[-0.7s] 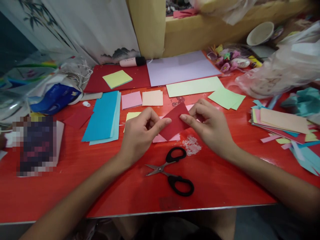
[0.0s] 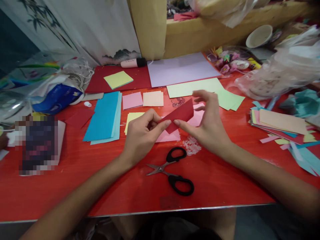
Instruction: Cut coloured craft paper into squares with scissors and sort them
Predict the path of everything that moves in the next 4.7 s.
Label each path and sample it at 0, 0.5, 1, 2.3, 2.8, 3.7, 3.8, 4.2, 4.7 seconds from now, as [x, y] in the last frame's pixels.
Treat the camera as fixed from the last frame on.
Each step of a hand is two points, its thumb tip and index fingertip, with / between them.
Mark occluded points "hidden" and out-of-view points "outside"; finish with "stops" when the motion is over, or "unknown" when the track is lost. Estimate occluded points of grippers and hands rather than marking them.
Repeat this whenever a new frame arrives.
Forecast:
small red paper square: [177, 117] [175, 127] [175, 128] [169, 124] [160, 124] [85, 113] [92, 112] stops
left hand: [170, 121]/[158, 129] [170, 127]/[174, 128] [170, 130]/[176, 132] [172, 124]/[166, 119] [159, 113]/[158, 125] [125, 105]/[121, 95] [130, 106]/[128, 99] [129, 105]/[129, 102] [123, 102]/[127, 100]
right hand: [175, 121]/[188, 98] [179, 125]/[190, 132] [179, 126]/[195, 136] [172, 130]/[185, 141] [171, 127]/[179, 136] [182, 109]/[191, 123] stops

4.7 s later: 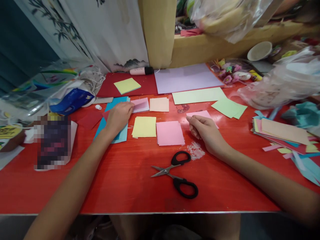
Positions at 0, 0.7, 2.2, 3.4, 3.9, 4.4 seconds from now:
small pink paper square: [139, 105] [175, 131] hidden [170, 136] stops
pale lavender paper square: hidden [143, 104] [176, 128] [178, 123] [181, 130] [178, 120]
blue paper square: hidden hidden [141, 105] [141, 103] [175, 119] [157, 103]
left hand: [132, 106]/[136, 105] [144, 112]/[146, 107] [169, 137]/[169, 137] [135, 107]/[137, 104] [158, 120]/[173, 114] [148, 109]/[156, 100]
right hand: [187, 116]/[196, 130] [180, 122]/[183, 131] [182, 120]/[181, 128] [185, 118]/[184, 120] [184, 118]/[180, 119] [187, 116]/[185, 120]

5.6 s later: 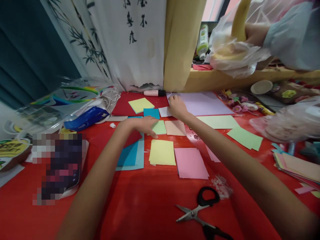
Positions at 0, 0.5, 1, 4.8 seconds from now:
small light green paper square: [159, 127] [159, 127] [160, 128] [246, 139]
left hand: [157, 137]/[160, 121] [159, 135]/[159, 125] [160, 128]/[158, 130] unknown
right hand: [172, 106]/[169, 101] [182, 176]/[173, 171] [186, 201]/[177, 199] [214, 138]/[214, 137]

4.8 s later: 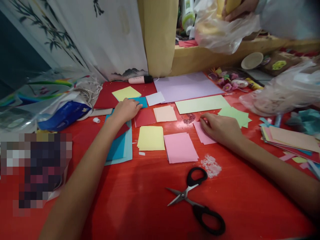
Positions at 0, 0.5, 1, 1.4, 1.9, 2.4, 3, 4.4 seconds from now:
small red paper square: [145, 117] [148, 118] [136, 106] [114, 111] [114, 127] [118, 131] stops
small pink paper square: hidden hidden [144, 119] [144, 119] [144, 119] [145, 119] [180, 141] [178, 146]
right hand: [203, 121]/[203, 120] [202, 122]/[201, 119] [201, 122]/[201, 119] [201, 122]/[201, 119] [201, 122]/[201, 119] [201, 122]/[201, 119] [201, 122]/[201, 119] [189, 153]/[178, 145]

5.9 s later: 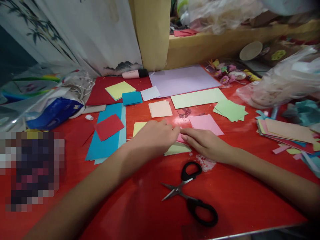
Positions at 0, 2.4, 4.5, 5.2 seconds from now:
large pink paper square: [181, 137] hidden [204, 123] [204, 123]
large light green paper square: [178, 149] [178, 149] [228, 112] [228, 113]
left hand: [165, 136]/[169, 137] [173, 155]/[169, 142] [172, 154]/[171, 134] [174, 150]/[170, 141]

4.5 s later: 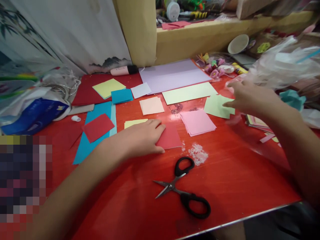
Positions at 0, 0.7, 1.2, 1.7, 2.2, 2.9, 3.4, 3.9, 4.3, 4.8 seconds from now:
large red paper square: [169, 135] [170, 134] [170, 129] [169, 128] [171, 131] [168, 125] [85, 93] [67, 137] stops
left hand: [164, 151]/[164, 131] [166, 147]/[162, 138] [161, 134]/[159, 142] [164, 137]/[163, 132] [165, 142]/[166, 134] [160, 126]/[155, 132] [62, 100]/[67, 105] [128, 133]/[129, 131] [173, 145]/[173, 133] [170, 149]/[171, 138]
right hand: [222, 102]/[228, 86] [179, 138]/[177, 134] [180, 135]/[180, 134] [184, 126]/[180, 125] [182, 128]/[179, 133] [181, 140]/[176, 145] [178, 142]/[175, 147] [186, 125]/[180, 130] stops

